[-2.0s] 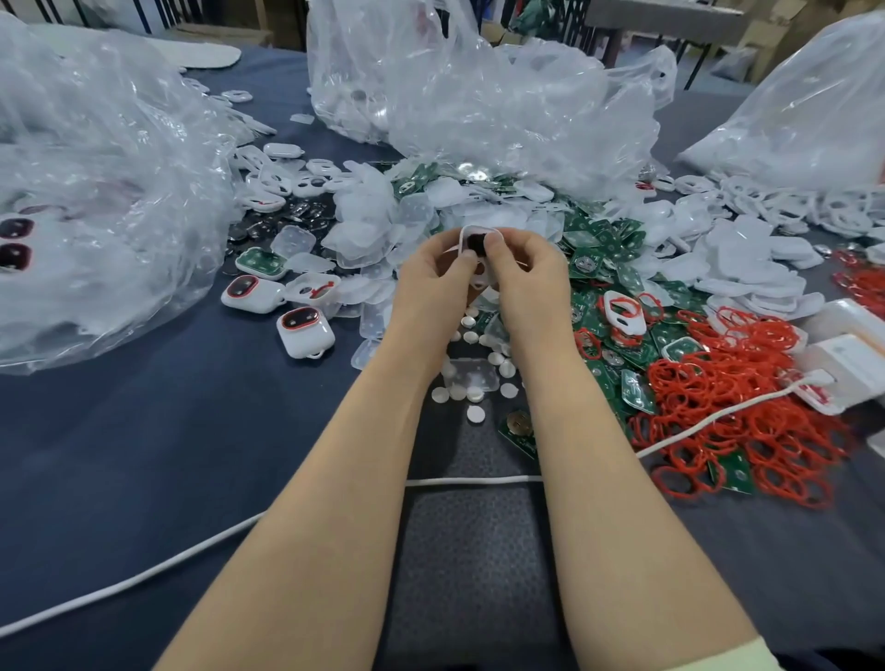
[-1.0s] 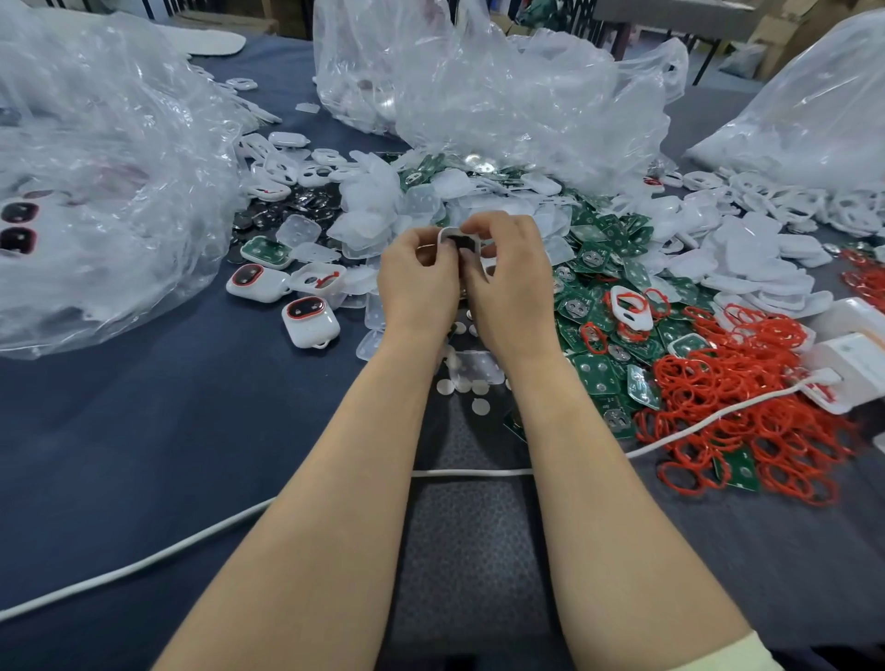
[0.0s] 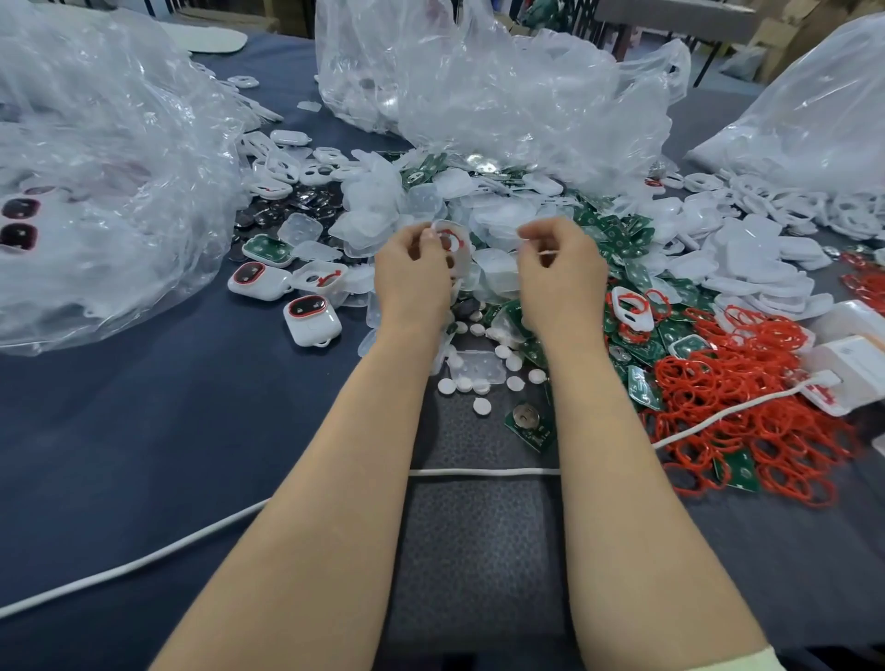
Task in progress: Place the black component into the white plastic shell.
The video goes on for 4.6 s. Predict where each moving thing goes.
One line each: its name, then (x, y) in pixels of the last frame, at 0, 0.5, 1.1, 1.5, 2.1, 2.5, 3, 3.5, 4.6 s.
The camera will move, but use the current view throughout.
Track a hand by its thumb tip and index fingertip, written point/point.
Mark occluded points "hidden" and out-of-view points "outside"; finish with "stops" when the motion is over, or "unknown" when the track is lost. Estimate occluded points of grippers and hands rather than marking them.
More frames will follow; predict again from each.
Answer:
white plastic shell with red trim: (449, 246) (441, 244) (462, 252) (473, 242) (466, 242) (466, 247) (467, 249) (475, 259) (478, 260)
black oval component: (469, 267) (469, 289) (497, 233) (486, 234) (468, 235) (467, 236) (468, 238) (476, 248) (480, 249)
left hand: (428, 230)/(444, 227) (419, 234)/(436, 222) (444, 235)/(457, 228) (462, 231)/(476, 222) (466, 250)/(463, 229) (464, 238)/(464, 234) (459, 243)/(464, 236) (467, 238)/(469, 240) (466, 232)/(479, 231)
right hand: (527, 238)/(514, 229) (469, 285)/(469, 288) (504, 246)/(510, 222) (480, 232)/(482, 235) (483, 238)/(475, 228) (482, 242)/(478, 220) (480, 241)/(474, 219) (487, 238)/(487, 226) (491, 238)/(482, 237)

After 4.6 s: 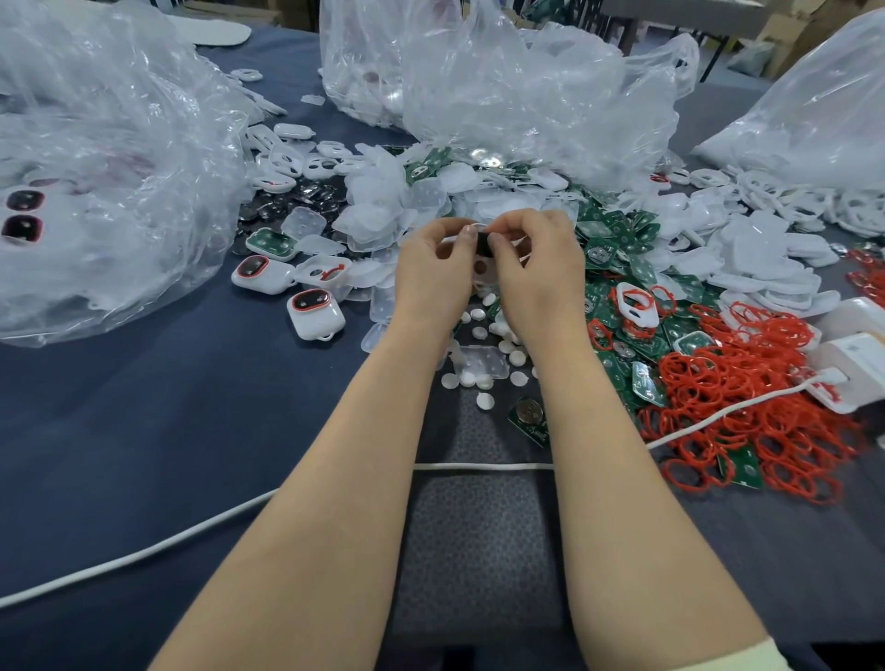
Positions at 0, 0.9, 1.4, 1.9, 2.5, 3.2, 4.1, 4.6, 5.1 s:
left hand: (470, 227)/(482, 226) (451, 226)/(461, 222) (467, 226)/(473, 223) (487, 234)/(490, 223) (481, 244)/(488, 225) (469, 248)/(469, 231) (475, 251)/(471, 231) (467, 248)/(473, 232) (457, 237)/(471, 230)
right hand: (495, 233)/(486, 231) (498, 226)/(500, 219) (489, 227)/(492, 235) (503, 222)/(504, 225) (495, 236)/(502, 229) (488, 242)/(478, 226) (488, 237)/(487, 223) (479, 254)/(481, 239) (478, 252)/(483, 235)

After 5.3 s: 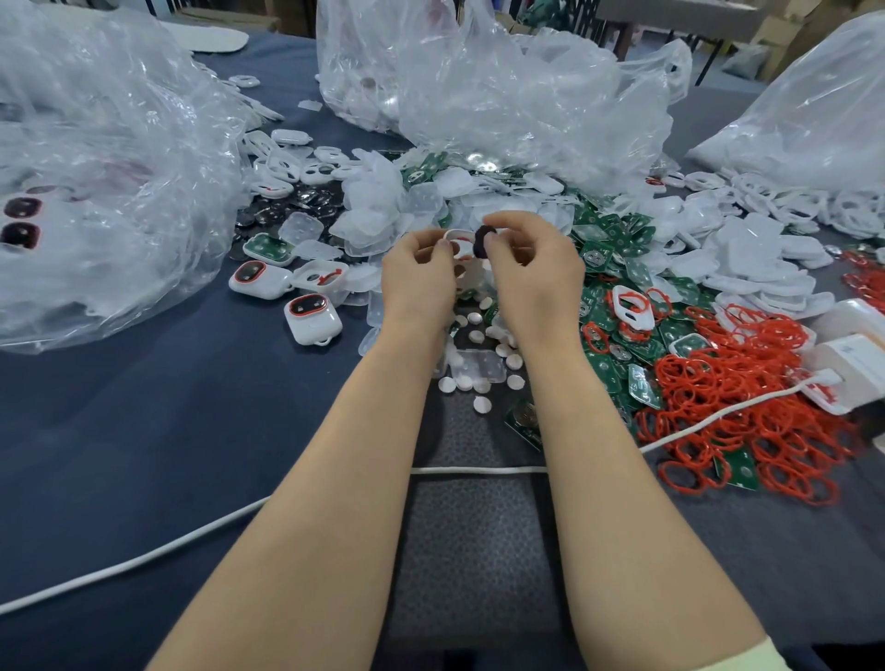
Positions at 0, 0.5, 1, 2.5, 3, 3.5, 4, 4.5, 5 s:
white plastic shell with red trim: (465, 256) (467, 251) (474, 252) (488, 257) stops
left hand: (443, 241)/(449, 232) (448, 235)/(455, 227) (458, 233)/(467, 229) (474, 236)/(479, 234) (470, 239)/(472, 235) (471, 237)/(473, 235) (475, 248)/(474, 242) stops
right hand: (492, 236)/(484, 220) (492, 232)/(483, 218) (488, 229)/(485, 231) (494, 242)/(494, 235) (489, 243)/(485, 244) (488, 247)/(491, 247) stops

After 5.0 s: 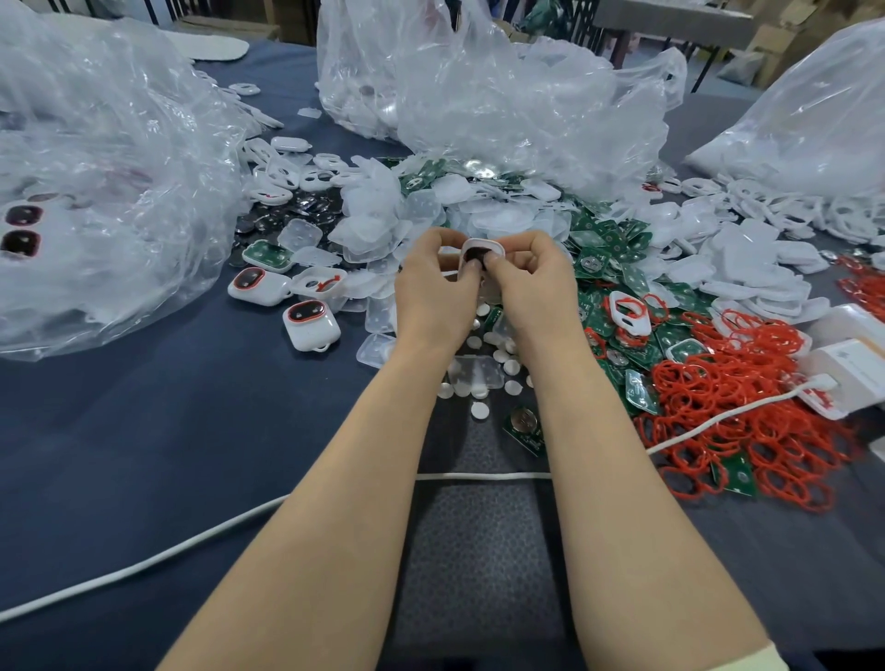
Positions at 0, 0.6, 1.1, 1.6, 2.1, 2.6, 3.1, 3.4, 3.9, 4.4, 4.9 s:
white plastic shell with red trim: (483, 267) (470, 256) (473, 254) (469, 246) (478, 261) (476, 266) (487, 268) (483, 270) stops
black oval component: (478, 256) (468, 247) (470, 247) (471, 234) (476, 244) (472, 255) (487, 248) (483, 259) (470, 255) (471, 259) (478, 256)
left hand: (473, 258)/(473, 245) (465, 247)/(462, 241) (465, 249)/(468, 240) (470, 237)/(469, 233) (472, 244)/(468, 239) (457, 243)/(461, 244) (470, 235)/(475, 239) (471, 246)/(474, 242) (457, 242)/(460, 239) (466, 253)/(466, 244) (465, 247)/(467, 244)
right hand: (483, 251)/(490, 251) (485, 248)/(490, 229) (488, 239)/(492, 233) (481, 239)/(475, 211) (490, 245)/(487, 239) (482, 247)/(484, 247) (494, 241)/(482, 242) (490, 251)/(479, 249) (480, 244)/(475, 237) (480, 254)/(476, 248) (481, 258)/(479, 245)

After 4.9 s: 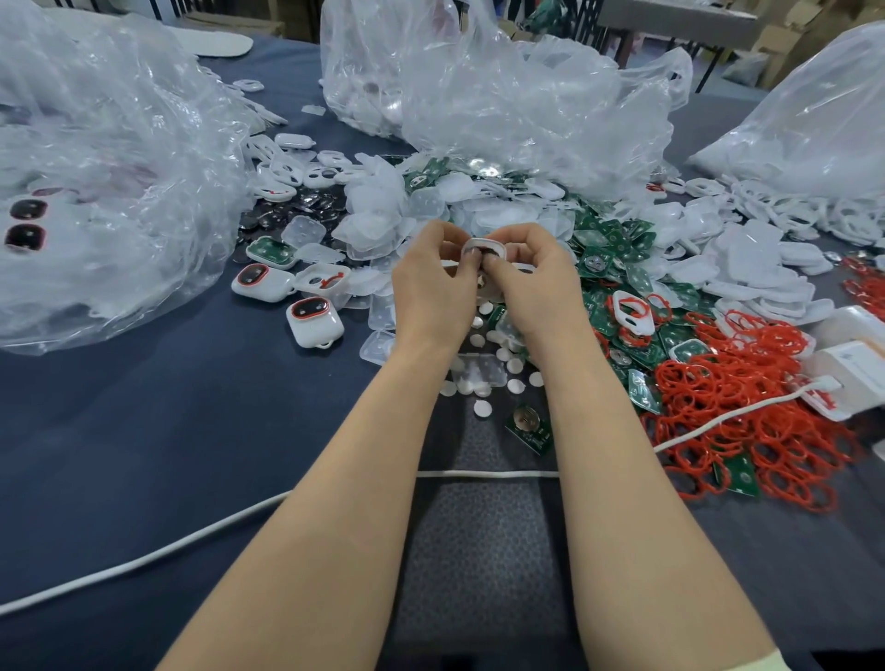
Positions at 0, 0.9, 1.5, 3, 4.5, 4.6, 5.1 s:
white plastic shell with red trim: (484, 266) (457, 253) (459, 251) (488, 232) (478, 250) (475, 250) (460, 241)
black oval component: (483, 255) (453, 240) (455, 240) (495, 230) (477, 235) (476, 235) (462, 229)
small white round button: (477, 321) (477, 323) (500, 233) hidden hidden hidden (509, 241)
left hand: (469, 246)/(472, 242) (453, 246)/(446, 238) (453, 243)/(452, 242) (450, 224)/(459, 221) (470, 245)/(466, 244) (472, 243)/(462, 242) (468, 244)/(461, 230)
right hand: (486, 256)/(484, 243) (477, 319)/(479, 311) (503, 233)/(502, 229) (508, 231)/(513, 244) (521, 240)/(519, 232) (518, 239)/(514, 232) (504, 241)/(504, 231)

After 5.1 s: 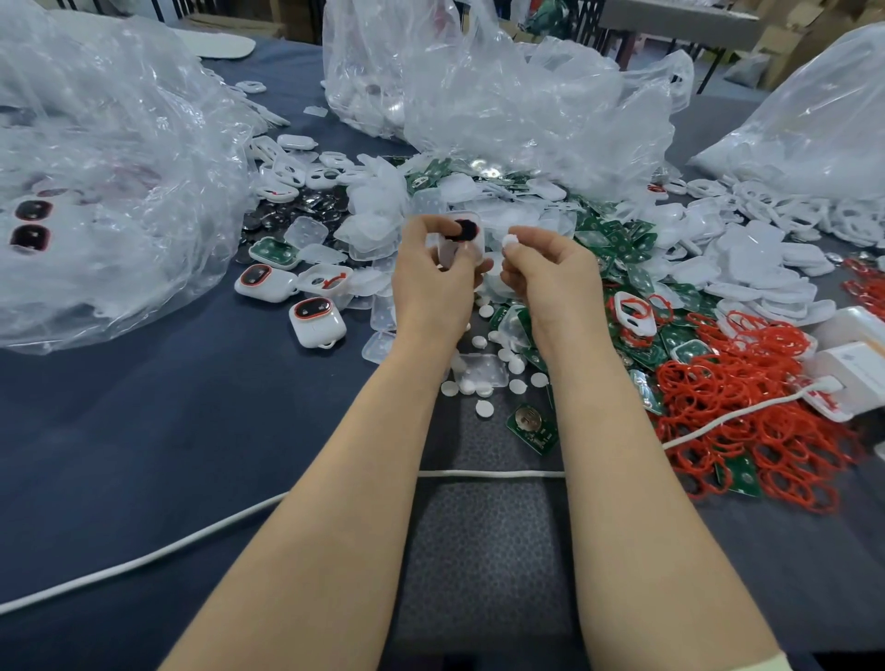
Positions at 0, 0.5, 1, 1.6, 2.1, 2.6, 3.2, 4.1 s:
white plastic shell with red trim: (462, 242) (464, 234) (461, 232) (476, 228) (454, 229) (449, 229) (451, 230) (480, 232)
black oval component: (463, 230) (463, 223) (457, 222) (471, 220) (447, 222) (442, 221) (444, 222) (474, 224)
small white round button: (510, 242) (522, 228) (503, 226) (501, 230) (499, 234) (495, 233) (491, 238) hidden
left hand: (470, 244)/(463, 230) (464, 242)/(468, 235) (450, 232)/(458, 234) (472, 244)/(470, 235) (461, 243)/(455, 237) (456, 241)/(446, 236) (458, 238)/(448, 235) (474, 246)/(474, 233)
right hand: (505, 242)/(506, 232) (519, 230)/(516, 219) (504, 228)/(501, 221) (485, 236)/(482, 237) (507, 232)/(495, 222) (492, 242)/(501, 227) (492, 241)/(493, 229) (484, 241)/(496, 239)

